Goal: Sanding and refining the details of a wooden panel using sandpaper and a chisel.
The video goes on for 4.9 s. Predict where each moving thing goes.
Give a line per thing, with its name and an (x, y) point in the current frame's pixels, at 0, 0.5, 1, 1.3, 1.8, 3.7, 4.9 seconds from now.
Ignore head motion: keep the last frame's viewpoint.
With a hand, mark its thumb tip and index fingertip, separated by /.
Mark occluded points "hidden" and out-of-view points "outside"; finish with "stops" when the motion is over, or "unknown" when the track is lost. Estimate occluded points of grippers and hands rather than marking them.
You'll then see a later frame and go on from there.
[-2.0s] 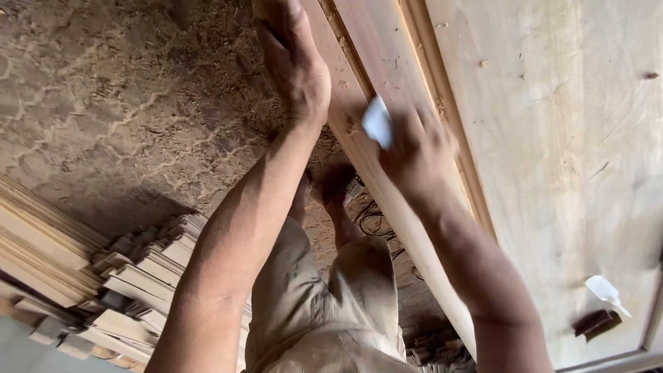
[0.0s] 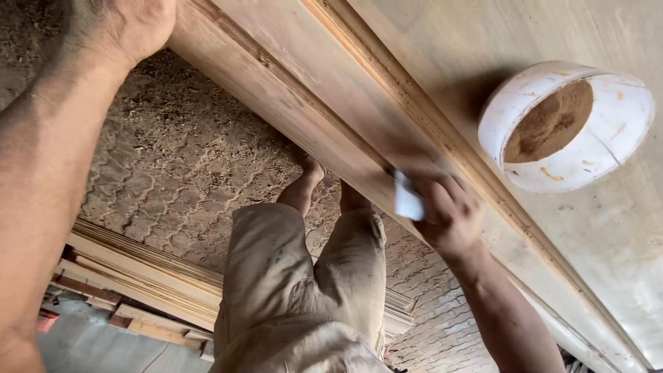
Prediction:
folded light blue sandpaper: (407, 197) (255, 76) (263, 78) (191, 28) (275, 81) (448, 254) (482, 269)
right hand: (403, 183)/(409, 183) (290, 84)/(292, 71) (282, 69)/(275, 56) (235, 49)/(215, 7) (263, 53)/(258, 49) (466, 257)/(464, 250) (495, 270)/(504, 276)

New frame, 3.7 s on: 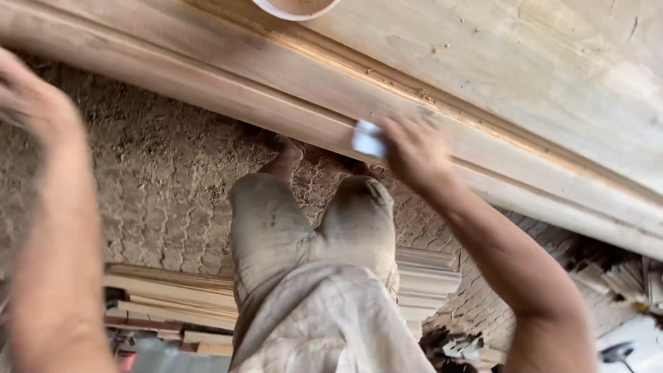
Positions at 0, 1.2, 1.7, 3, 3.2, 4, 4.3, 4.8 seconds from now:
folded light blue sandpaper: (368, 139) (412, 142) (369, 134) hidden hidden (604, 220) (628, 256) (526, 344)
right hand: (386, 134)/(383, 129) (427, 139)/(439, 141) (394, 127)/(392, 127) outside unknown

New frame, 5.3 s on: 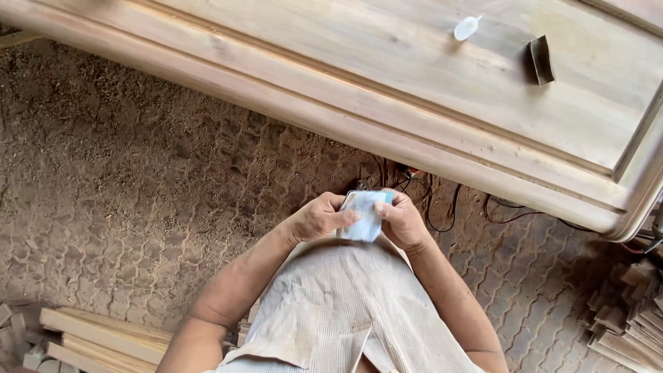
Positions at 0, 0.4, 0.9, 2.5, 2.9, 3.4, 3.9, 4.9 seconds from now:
folded light blue sandpaper: (364, 214) (366, 186) (320, 140) (321, 104) (349, 116) (418, 144) (442, 153) hidden
left hand: (355, 212)/(363, 217) (371, 191)/(380, 192) (313, 145)/(306, 144) (323, 100)/(310, 93) (348, 113)/(339, 110) (408, 136)/(398, 133) (432, 149)/(430, 147) (492, 169)/(506, 167)
right hand: (377, 204)/(375, 200) (383, 172)/(380, 166) (313, 135)/(312, 129) (461, 187)/(464, 215) (461, 180)/(448, 197) (469, 173)/(458, 184) (474, 177)/(453, 177) (466, 177)/(449, 183)

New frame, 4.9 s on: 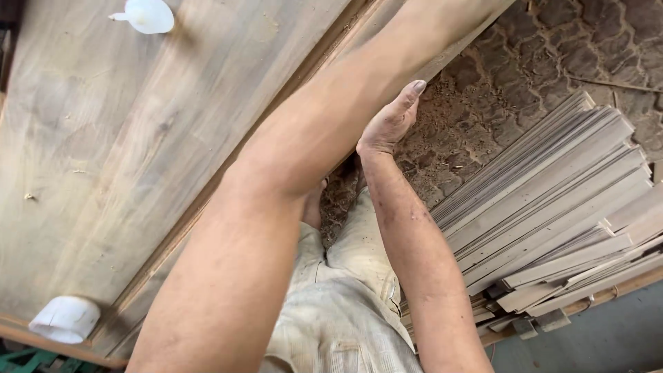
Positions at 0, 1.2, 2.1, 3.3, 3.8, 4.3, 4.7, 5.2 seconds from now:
folded light blue sandpaper: hidden (213, 255) (149, 212) stops
chisel with dark wooden handle: (6, 47) (6, 47) hidden (207, 194) (229, 202) (197, 181) (212, 194) (199, 187)
left hand: (440, 25)/outside (209, 253)/(207, 246) (161, 80)/(154, 65) (229, 185)/(240, 163) (248, 190)/(259, 145) (193, 155)/(172, 157) (220, 178)/(185, 157) (222, 166)/(190, 156)
right hand: (423, 85)/(421, 79) (399, 79)/(386, 93) (417, 256)/(428, 248) (340, 172)/(343, 158) (318, 137)/(309, 147) (314, 128)/(299, 137) stops

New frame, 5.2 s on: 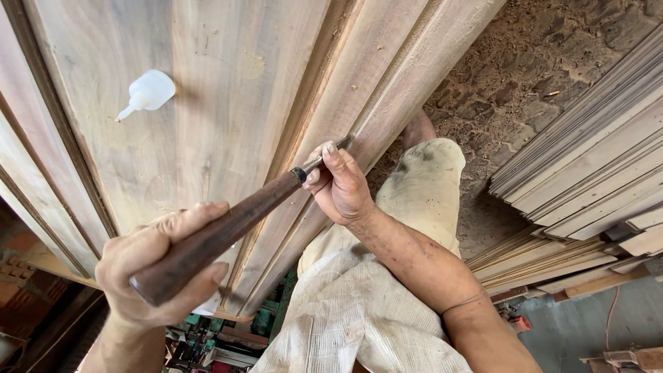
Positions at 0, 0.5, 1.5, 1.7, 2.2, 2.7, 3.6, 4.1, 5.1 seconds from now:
chisel with dark wooden handle: (247, 214) (244, 228) (229, 217) (231, 204) (263, 204) (251, 191) (311, 245) (375, 153) outside
left hand: (224, 258)/(193, 258) (210, 265)/(165, 226) (198, 237)/(160, 242) (184, 236)/(161, 224) (188, 242)/(171, 226) (191, 265)/(185, 200) (301, 245)/(313, 246) (383, 130)/(399, 143) unknown
right hand: (333, 146)/(317, 159) (333, 148)/(312, 158) (330, 148)/(305, 160) (329, 146)/(304, 156) (327, 142)/(297, 157) (334, 142)/(315, 159) (319, 222)/(314, 206) outside unknown

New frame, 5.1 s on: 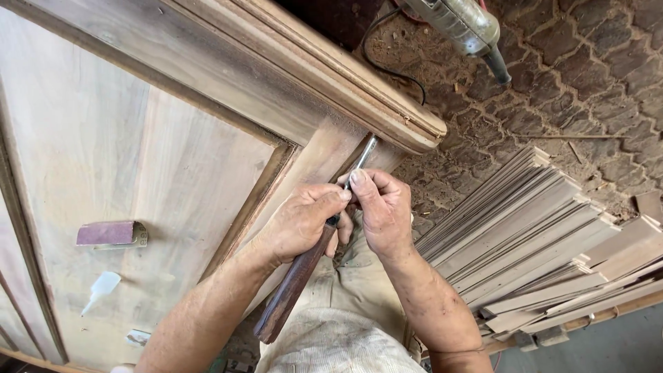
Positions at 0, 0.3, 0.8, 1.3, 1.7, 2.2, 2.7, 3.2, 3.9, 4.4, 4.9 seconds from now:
chisel with dark wooden handle: (316, 243) (319, 251) (305, 278) (305, 245) (300, 251) (295, 248) (295, 249) (228, 329) (224, 341) (296, 241) (291, 263)
left hand: (344, 195)/(349, 216) (349, 187)/(358, 203) (330, 218)/(338, 234) (342, 186)/(349, 205) (338, 191)/(341, 210) (336, 193)/(333, 216) (325, 200)/(327, 218) (251, 295)/(254, 307) (245, 313)/(245, 322) (334, 196)/(338, 215) (320, 212)/(325, 233)
right hand: (357, 176)/(343, 181) (361, 159)/(352, 183) (342, 185)/(338, 210) (362, 159)/(351, 182) (352, 161)/(347, 187) (356, 163)/(346, 192) (343, 170)/(344, 194) (265, 265)/(268, 279) (257, 280)/(258, 289) (347, 171)/(338, 188) (326, 199)/(332, 212)

